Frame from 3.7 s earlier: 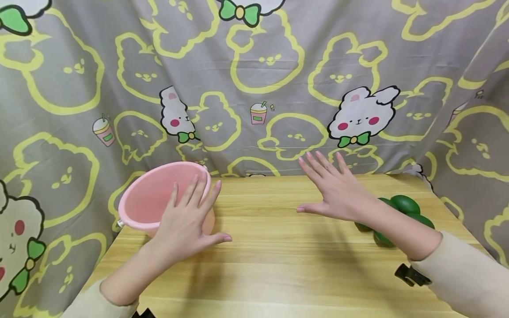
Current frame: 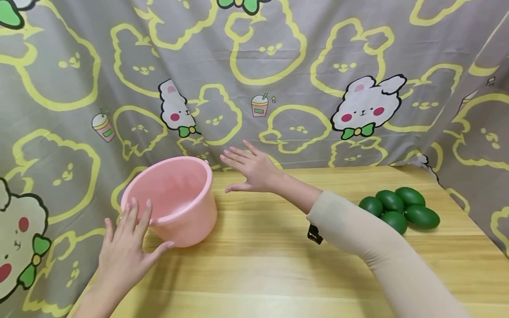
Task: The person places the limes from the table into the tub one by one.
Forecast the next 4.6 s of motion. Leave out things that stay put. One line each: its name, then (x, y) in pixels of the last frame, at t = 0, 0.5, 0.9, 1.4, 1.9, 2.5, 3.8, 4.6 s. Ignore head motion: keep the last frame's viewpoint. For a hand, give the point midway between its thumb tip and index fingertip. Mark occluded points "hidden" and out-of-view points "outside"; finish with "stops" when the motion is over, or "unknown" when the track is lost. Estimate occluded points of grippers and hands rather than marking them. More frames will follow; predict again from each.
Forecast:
pink plastic tub: (170, 201) (170, 201) (170, 201) (170, 201) (174, 199) (181, 199) (184, 199) (186, 200)
left hand: (160, 224) (145, 231) (142, 228) (138, 226) (139, 223) (144, 220) stops
right hand: (223, 175) (218, 179) (211, 179) (206, 184) (209, 190) (216, 194) (222, 194) (225, 194)

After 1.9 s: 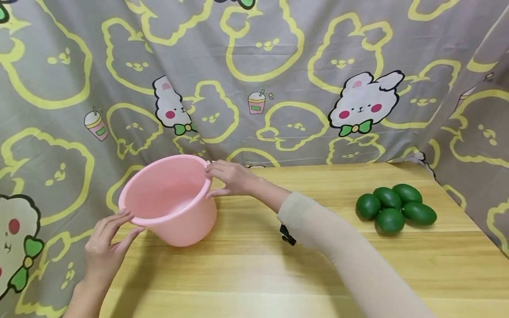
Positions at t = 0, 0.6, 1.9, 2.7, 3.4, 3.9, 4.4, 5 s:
pink plastic tub: (169, 200) (177, 199) (180, 199) (182, 200) (192, 201) (198, 200) (205, 200) (214, 200)
left hand: (134, 224) (139, 221) (139, 221) (143, 221) (151, 221) (157, 221) (165, 221) (175, 219)
right hand: (206, 189) (213, 193) (218, 193) (222, 193) (231, 197) (238, 198) (245, 199) (253, 200)

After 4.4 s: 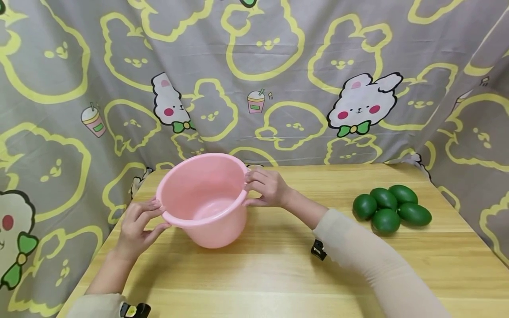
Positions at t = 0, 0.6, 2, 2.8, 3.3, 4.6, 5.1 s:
pink plastic tub: (204, 199) (213, 199) (238, 198) (256, 200) (266, 201) (290, 206) (295, 207)
left hand: (164, 219) (174, 217) (200, 215) (218, 214) (227, 214) (249, 217) (254, 219)
right hand: (244, 198) (253, 199) (278, 201) (297, 206) (309, 209) (337, 220) (342, 224)

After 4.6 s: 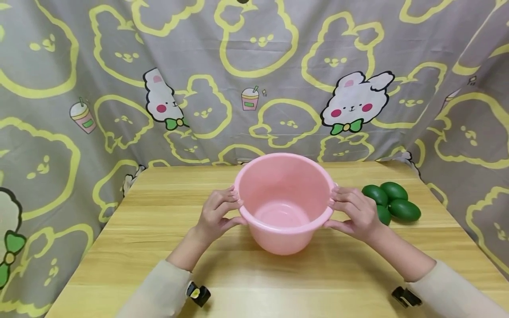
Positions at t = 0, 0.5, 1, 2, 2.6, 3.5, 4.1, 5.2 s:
right hand: (329, 216) (335, 220) (336, 220) (336, 219) (336, 218) (350, 219) (365, 208) (374, 200)

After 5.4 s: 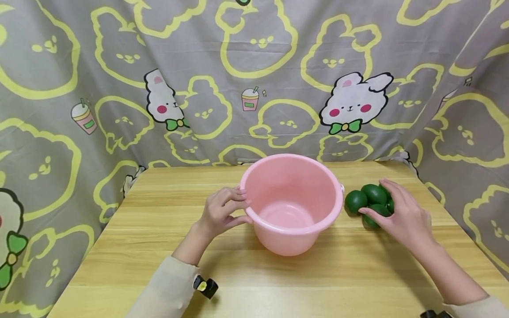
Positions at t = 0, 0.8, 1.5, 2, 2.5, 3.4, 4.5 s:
right hand: (372, 198) (374, 198) (374, 202) (375, 204) (374, 208) (370, 222) (376, 223)

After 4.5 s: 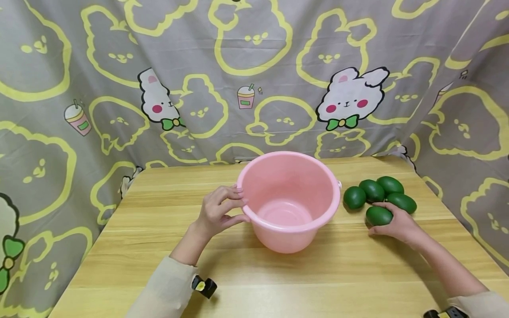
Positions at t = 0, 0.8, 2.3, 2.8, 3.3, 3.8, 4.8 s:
green lime: (379, 216) (380, 215) (384, 215) (383, 209) (384, 208) (384, 203) (370, 197)
right hand: (373, 219) (373, 216) (376, 213) (375, 206) (374, 205) (374, 200) (357, 197)

